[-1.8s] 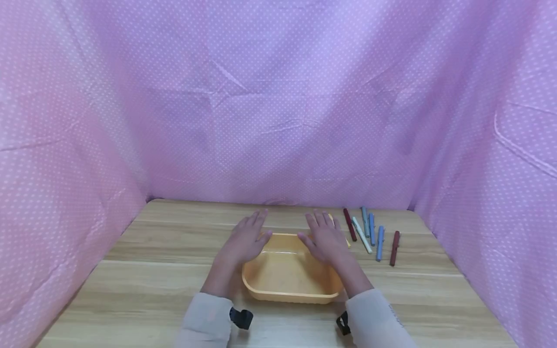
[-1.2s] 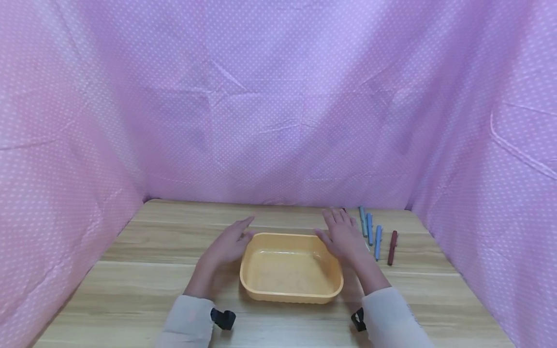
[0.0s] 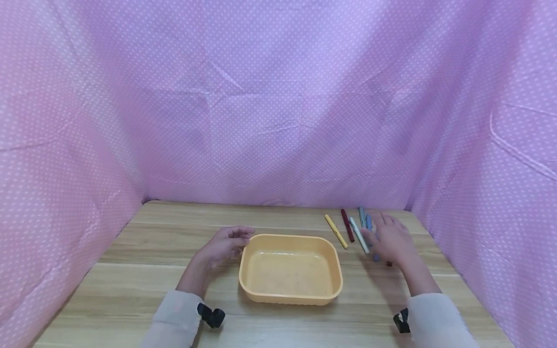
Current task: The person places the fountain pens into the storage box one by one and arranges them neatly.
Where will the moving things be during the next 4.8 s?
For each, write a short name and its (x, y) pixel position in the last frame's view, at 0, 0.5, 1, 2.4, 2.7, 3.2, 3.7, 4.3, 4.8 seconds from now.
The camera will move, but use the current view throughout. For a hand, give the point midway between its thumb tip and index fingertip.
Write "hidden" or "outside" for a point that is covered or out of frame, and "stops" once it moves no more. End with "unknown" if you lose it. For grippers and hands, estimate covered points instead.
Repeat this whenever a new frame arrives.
dark red fountain pen: (393, 247) (393, 247) (392, 248) (392, 247) (394, 246) (396, 242) (394, 235) (385, 230) (372, 231)
right hand: (368, 222) (391, 230) (395, 241) (395, 244) (396, 243) (398, 240) (397, 233) (385, 227) (371, 226)

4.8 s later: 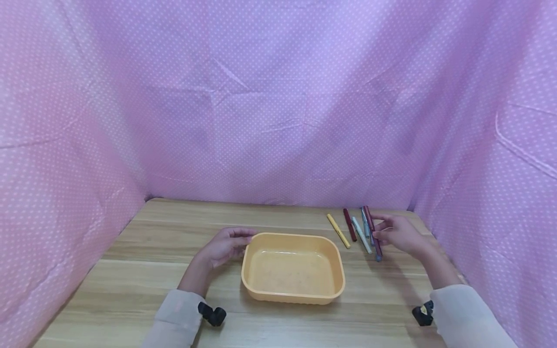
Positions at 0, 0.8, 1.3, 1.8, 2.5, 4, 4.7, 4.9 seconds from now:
dark red fountain pen: (373, 231) (346, 236) (328, 242) (310, 250) (286, 261) (262, 266) stops
right hand: (373, 226) (346, 230) (328, 239) (308, 251) (283, 263) (257, 269) stops

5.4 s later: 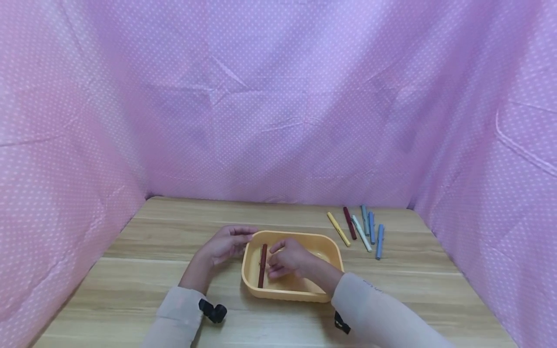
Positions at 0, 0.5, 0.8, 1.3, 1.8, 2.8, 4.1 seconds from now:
right hand: (266, 261) (276, 246) (286, 235) (313, 219) (340, 214) (379, 220) (385, 239)

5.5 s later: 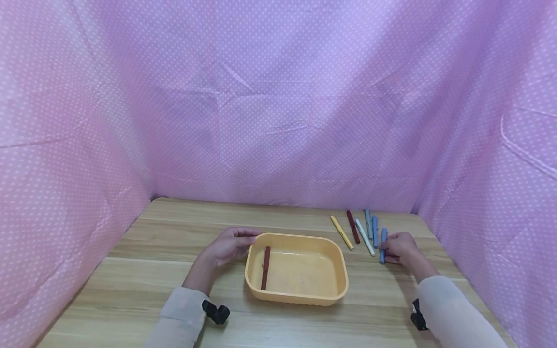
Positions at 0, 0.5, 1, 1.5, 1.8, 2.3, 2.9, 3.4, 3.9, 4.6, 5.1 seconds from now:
blue fountain pen: (383, 246) (383, 243) (381, 236) (372, 233) (364, 232) (354, 231) (336, 231) (319, 240) (307, 249) (289, 262) (281, 265)
right hand: (384, 246) (387, 242) (385, 232) (375, 231) (367, 230) (356, 226) (336, 227) (318, 236) (304, 244) (286, 259) (279, 266)

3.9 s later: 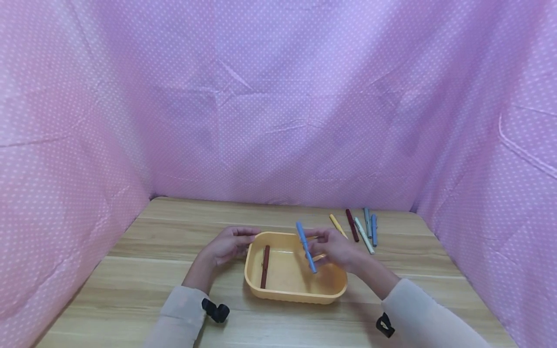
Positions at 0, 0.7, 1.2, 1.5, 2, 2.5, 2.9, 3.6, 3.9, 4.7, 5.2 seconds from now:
blue fountain pen: (306, 247) (289, 261) (281, 264) (279, 266) (275, 266) stops
right hand: (303, 243) (286, 258) (278, 265) (275, 268) (271, 269) (271, 267) (272, 267) (286, 254) (291, 247) (320, 222) (341, 218)

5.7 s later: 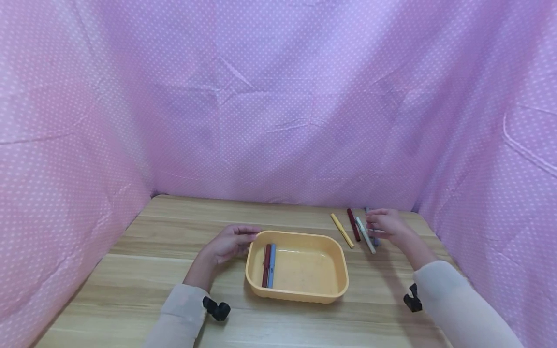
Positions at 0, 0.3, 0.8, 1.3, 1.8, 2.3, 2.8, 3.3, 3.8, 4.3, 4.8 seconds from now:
blue fountain pen: (376, 232) (376, 232) (376, 232) (376, 232) (376, 231) (377, 232) (377, 230) (381, 230) (378, 227) (369, 226) (361, 226)
right hand: (367, 218) (375, 223) (381, 229) (382, 232) (379, 234) (378, 237) (380, 235) (382, 232) (380, 229) (370, 229) (363, 229)

